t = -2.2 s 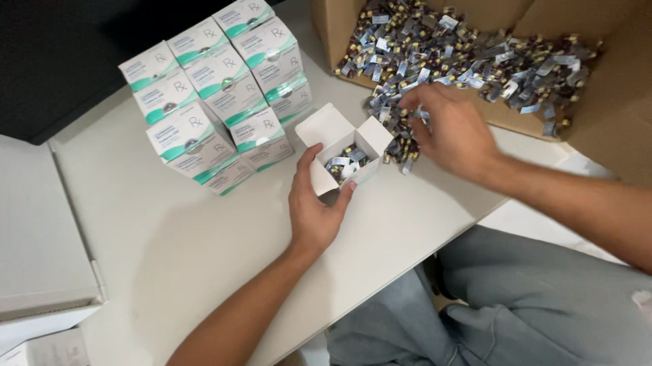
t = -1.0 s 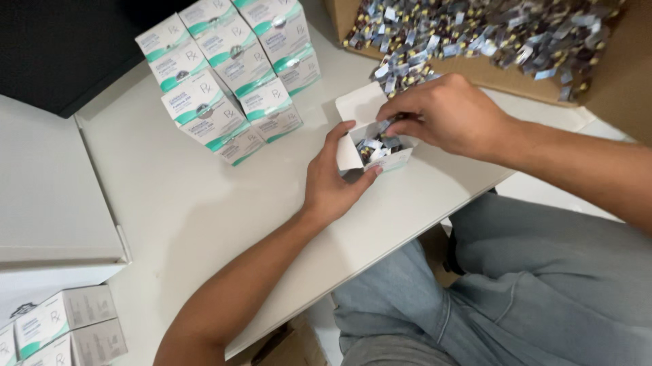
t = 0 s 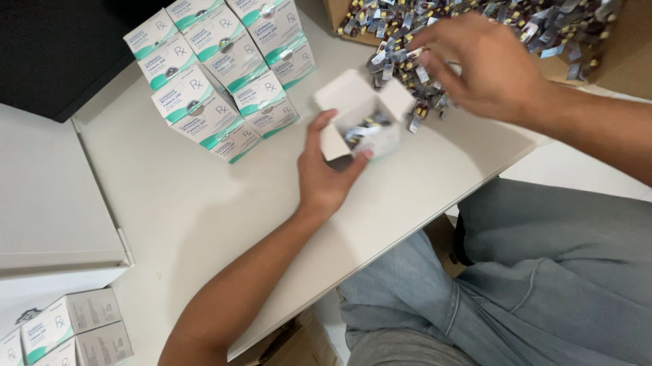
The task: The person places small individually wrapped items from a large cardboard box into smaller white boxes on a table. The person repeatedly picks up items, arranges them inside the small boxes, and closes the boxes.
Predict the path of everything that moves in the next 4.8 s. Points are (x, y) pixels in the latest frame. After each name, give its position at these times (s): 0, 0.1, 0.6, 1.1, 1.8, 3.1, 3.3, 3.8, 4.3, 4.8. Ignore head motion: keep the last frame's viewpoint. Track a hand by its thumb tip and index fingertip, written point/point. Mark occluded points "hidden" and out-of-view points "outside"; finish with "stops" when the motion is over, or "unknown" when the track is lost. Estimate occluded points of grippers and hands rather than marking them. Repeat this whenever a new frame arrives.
small open white box: (365, 129) (349, 125) (383, 129) (386, 140) (377, 138) (381, 129) (354, 121) (361, 121) (394, 136) (387, 131)
bunch of wrapped capsules: hidden hidden (429, 77) (399, 102) (381, 129) hidden hidden hidden hidden hidden
bunch of wrapped capsules: hidden hidden hidden hidden hidden hidden hidden (427, 105) (414, 80) (395, 107)
left hand: (369, 155)/(334, 112) (360, 148)/(321, 110) (383, 159)/(349, 112) (384, 168)/(358, 116) (380, 163)/(347, 117) (379, 158)/(345, 114) (360, 148)/(319, 111) (365, 148)/(325, 109) (390, 165)/(350, 115) (387, 161)/(342, 113)
right hand: (420, 73)/(417, 53) (432, 74)/(438, 36) (448, 92)/(430, 84) (399, 108)/(387, 97) (393, 133)/(372, 109) (411, 77)/(412, 61) (413, 70)/(407, 56) (448, 111)/(430, 100) (426, 73)/(412, 58) (399, 115)/(378, 100)

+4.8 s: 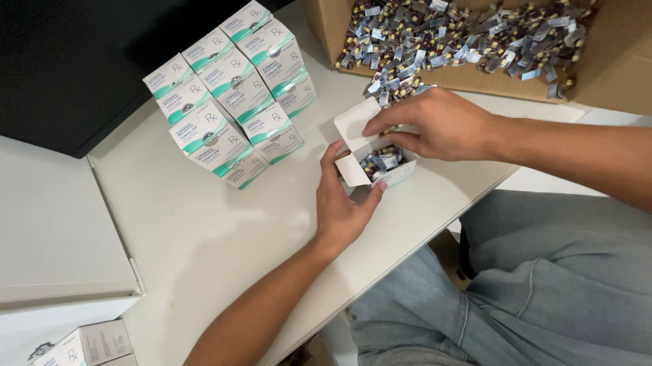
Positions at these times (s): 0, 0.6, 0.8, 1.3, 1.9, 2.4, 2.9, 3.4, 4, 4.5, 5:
small open white box: (379, 158) (341, 149) (359, 153) (374, 154) (377, 163) (374, 166) (361, 150) (369, 148) (374, 149) stops
bunch of wrapped capsules: hidden (390, 138) (405, 135) (379, 97) (372, 146) (364, 160) hidden hidden hidden hidden hidden
bunch of wrapped capsules: hidden hidden hidden hidden hidden hidden hidden (451, 119) (441, 125) (437, 125) (453, 106)
left hand: (381, 186)/(337, 142) (354, 174)/(306, 144) (365, 178)/(316, 143) (381, 189)/(328, 139) (386, 194)/(336, 144) (386, 194)/(337, 141) (373, 174)/(329, 142) (381, 177)/(339, 141) (385, 177)/(344, 140) stops
right hand: (390, 142)/(369, 130) (416, 148)/(386, 139) (424, 139)/(407, 135) (398, 115)/(384, 105) (379, 161)/(363, 143) (376, 165)/(360, 151) (442, 123)/(430, 70) (461, 134)/(450, 113) (453, 135)/(438, 121) (445, 137)/(435, 120) (450, 115)/(443, 108)

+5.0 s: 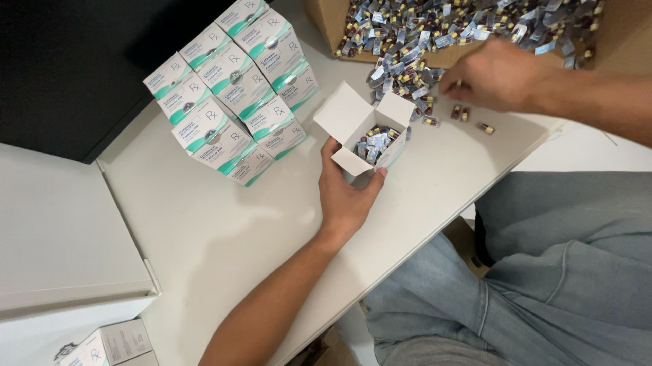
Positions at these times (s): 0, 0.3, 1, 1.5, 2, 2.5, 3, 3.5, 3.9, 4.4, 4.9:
small open white box: (372, 140) (377, 140) (341, 136) (350, 140) (360, 137) (366, 137) (378, 141) (377, 145) (338, 131) (346, 135) (345, 131)
bunch of wrapped capsules: (451, 88) (411, 88) hidden hidden hidden hidden hidden hidden hidden hidden hidden
bunch of wrapped capsules: hidden hidden hidden hidden (430, 122) (433, 72) (389, 125) (383, 137) hidden hidden hidden
left hand: (383, 171)/(341, 135) (387, 172)/(346, 135) (357, 163)/(316, 139) (368, 170)/(327, 142) (374, 168)/(337, 136) (377, 170)/(343, 135) (384, 176)/(354, 138) (383, 175)/(353, 140) (354, 159)/(312, 137) stops
right hand: (449, 98)/(441, 91) (417, 98)/(409, 83) (445, 113)/(432, 61) (435, 134)/(427, 88) (438, 129)/(426, 121) (437, 82)/(423, 70) (398, 126)/(388, 117) (388, 131)/(375, 112) (442, 132)/(455, 86) (421, 127)/(409, 114) (408, 128)/(392, 114)

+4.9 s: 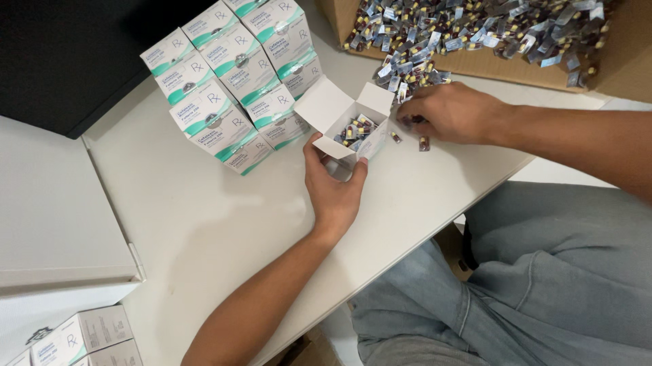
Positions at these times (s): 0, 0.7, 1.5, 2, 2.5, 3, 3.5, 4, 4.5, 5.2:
small open white box: (352, 129) (384, 141) (365, 132) (379, 138) (379, 136) (377, 137) (377, 136) (378, 138) (368, 129) (373, 130)
bunch of wrapped capsules: (410, 119) (430, 66) hidden hidden hidden hidden hidden hidden hidden hidden
bunch of wrapped capsules: hidden hidden hidden hidden (426, 89) (390, 93) (380, 110) (387, 113) hidden hidden
left hand: (364, 161)/(323, 133) (386, 177)/(347, 135) (374, 166)/(341, 136) (378, 171)/(346, 136) (378, 169)/(344, 133) (376, 169)/(347, 133) (378, 168)/(348, 133) (378, 169)/(348, 133) (373, 164)/(338, 132) (377, 165)/(341, 132)
right hand: (415, 131)/(400, 115) (433, 76)/(428, 64) (407, 89)/(393, 75) (423, 110)/(400, 82) (433, 99)/(417, 89) (388, 112)/(373, 93) (379, 126)/(364, 112) (382, 128)/(358, 112) (434, 100)/(445, 40) (419, 134)/(416, 97)

